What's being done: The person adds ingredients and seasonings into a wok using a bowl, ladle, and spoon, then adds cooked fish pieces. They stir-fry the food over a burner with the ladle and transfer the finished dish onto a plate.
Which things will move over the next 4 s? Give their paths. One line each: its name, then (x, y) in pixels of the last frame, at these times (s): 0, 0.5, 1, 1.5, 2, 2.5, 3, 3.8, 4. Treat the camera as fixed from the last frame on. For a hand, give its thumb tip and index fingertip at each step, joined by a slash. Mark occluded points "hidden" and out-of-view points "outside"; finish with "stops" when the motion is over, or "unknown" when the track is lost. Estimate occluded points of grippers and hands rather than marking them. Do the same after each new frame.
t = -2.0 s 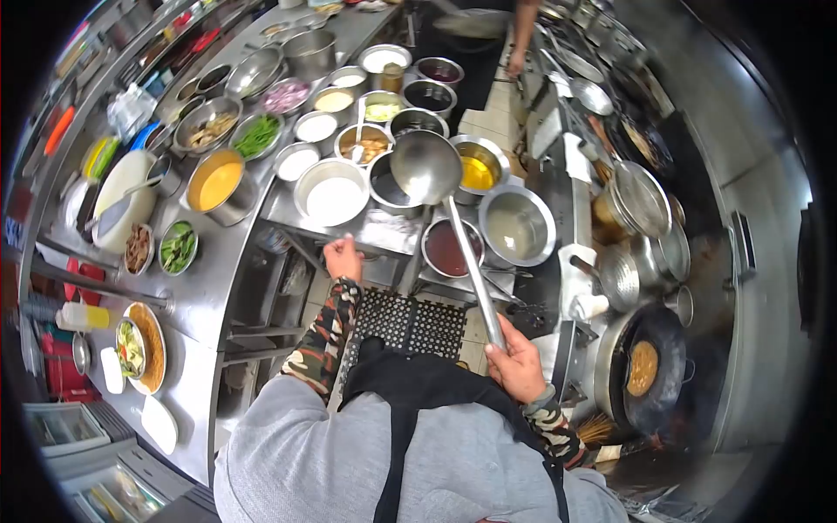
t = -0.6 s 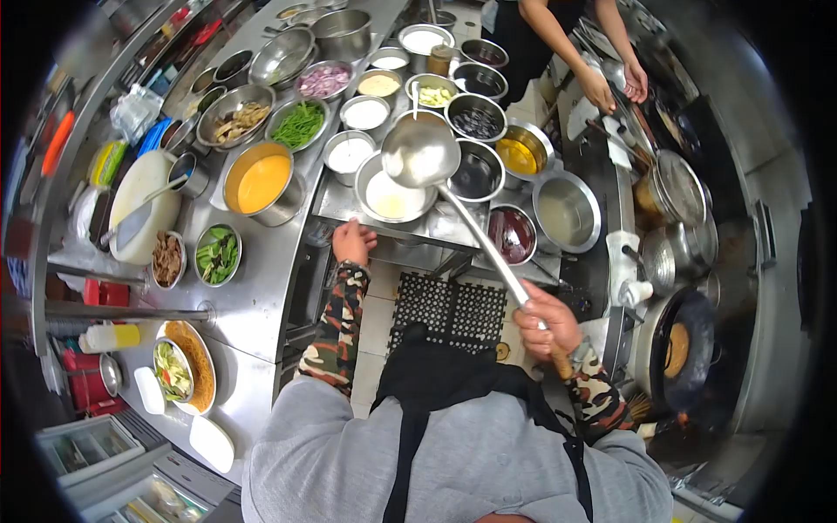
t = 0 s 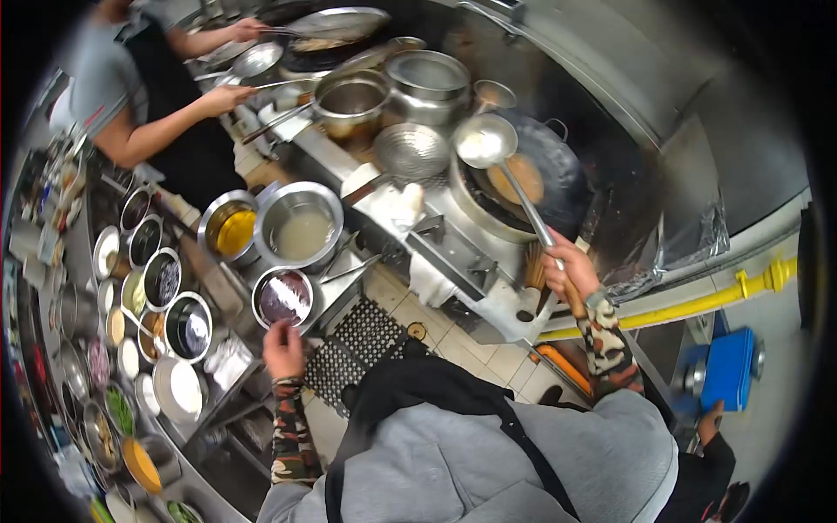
long-handled steel ladle: (511, 179) (546, 183) (547, 185) (550, 188) (545, 199) (526, 208) (530, 206) (534, 204) (560, 196)
steel colander bowl: (101, 438) (101, 438) (101, 438) (101, 438) (101, 438) (101, 438) (99, 437) (266, 137) (445, 116)
fried fish pieces: (103, 441) (103, 441) (103, 441) (103, 441) (103, 441) (103, 441) (102, 439) (271, 150) (454, 124)
left hand: (296, 329)/(289, 323) (468, 219)/(463, 207) (518, 207)/(511, 202) (520, 210)/(508, 209) (478, 251)/(473, 227) outside/(212, 519) (104, 465)/(114, 474) (204, 162)/(208, 173) (429, 94)/(415, 98)
right hand: (551, 249)/(542, 226) (557, 236)/(558, 217) (557, 230)/(559, 212) (555, 230)/(557, 214) (548, 238)/(551, 217) (533, 255)/(539, 234) (502, 257)/(510, 240) (539, 252)/(543, 251) (557, 256)/(557, 254)

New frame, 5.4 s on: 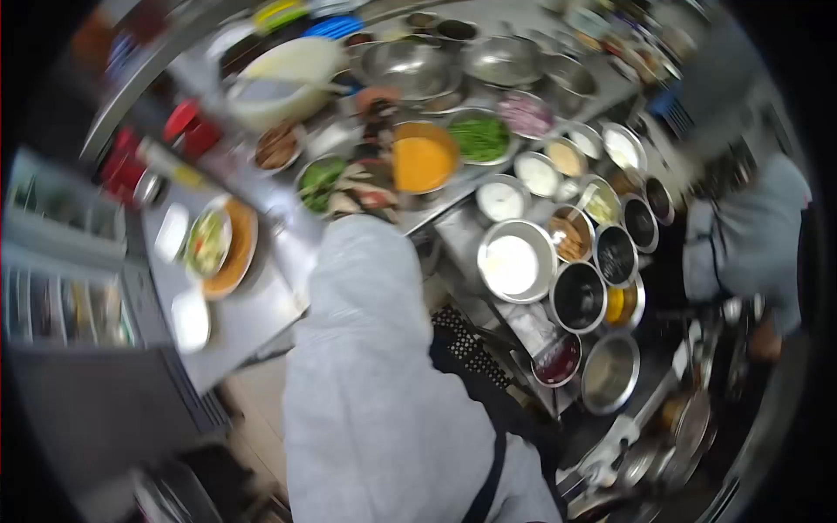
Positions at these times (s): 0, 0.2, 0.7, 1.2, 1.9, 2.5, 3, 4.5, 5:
steel colander bowl: (409, 71) (430, 79) stops
fried fish pieces: hidden hidden outside outside outside outside outside outside (585, 521)
folded white cloth: (603, 476) (603, 476) (603, 476) (618, 512) outside outside outside outside (562, 507)
left hand: (339, 117)/(333, 115) (367, 98)/(359, 95) (618, 479)/(621, 468) (625, 513)/(620, 513) outside outside outside outside (564, 513)/(555, 511)
right hand: (620, 506)/(613, 506) outside outside outside outside outside outside outside outside

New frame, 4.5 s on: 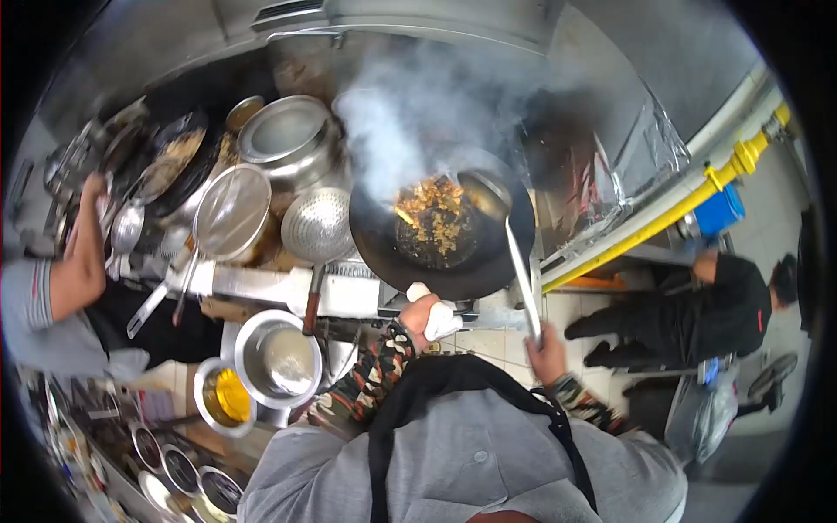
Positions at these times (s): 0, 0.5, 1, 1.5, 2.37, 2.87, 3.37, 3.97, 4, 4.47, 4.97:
long-handled steel ladle: (510, 235) (460, 290) (296, 390) (289, 413) (508, 210) (498, 207) (488, 169) (465, 237) (465, 237) (508, 210) (466, 200)
black wok: (441, 222) (435, 235) (435, 235) (435, 235) (435, 235) (441, 169) (443, 179) (460, 208) (461, 207) (458, 192) (449, 190)
fried fish pieces: (432, 204) (419, 235) (419, 235) (419, 235) (419, 235) (417, 170) (428, 161) (415, 204) (414, 204) (461, 181) (438, 165)
folded white cloth: (438, 318) (424, 422) outside outside (448, 385) (450, 251) (439, 264) (440, 292) (440, 290) (451, 249) (434, 302)
left hand: (442, 307)/(443, 309) (430, 423)/(435, 406) outside outside/(317, 508) (436, 372)/(454, 366) (449, 234)/(459, 236) (449, 272)/(446, 266) (446, 270)/(452, 276) (445, 272)/(450, 277) (453, 231)/(462, 232) (435, 292)/(440, 296)
right hand: (528, 342)/(539, 320) (523, 378)/(513, 352) (346, 412)/(342, 397) (358, 429)/(348, 431) (535, 267)/(533, 258) (555, 273)/(547, 242) (528, 225)/(526, 212) (504, 258)/(498, 267) (503, 261)/(497, 270) (540, 234)/(537, 243) (485, 232)/(486, 242)

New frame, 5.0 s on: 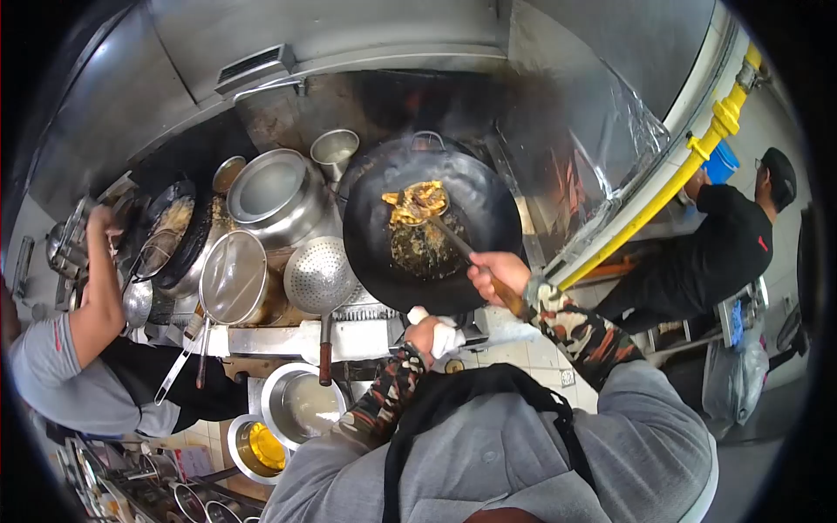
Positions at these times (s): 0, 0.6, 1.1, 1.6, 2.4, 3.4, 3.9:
long-handled steel ladle: (450, 235) (503, 292) (471, 498) outside outside stops
black wok: (432, 229) (496, 285) (527, 460) hidden hidden hidden hidden
fried fish pieces: (418, 203) (443, 261) (408, 512) outside outside outside outside
folded white cloth: (441, 336) (469, 388) (483, 503) outside outside outside outside
left hand: (439, 327)/(445, 329) (465, 374)/(472, 376) (488, 499)/(483, 502) outside outside outside outside
right hand: (475, 263)/(477, 273) (553, 305)/(545, 314) (579, 449)/(558, 444) outside outside outside outside

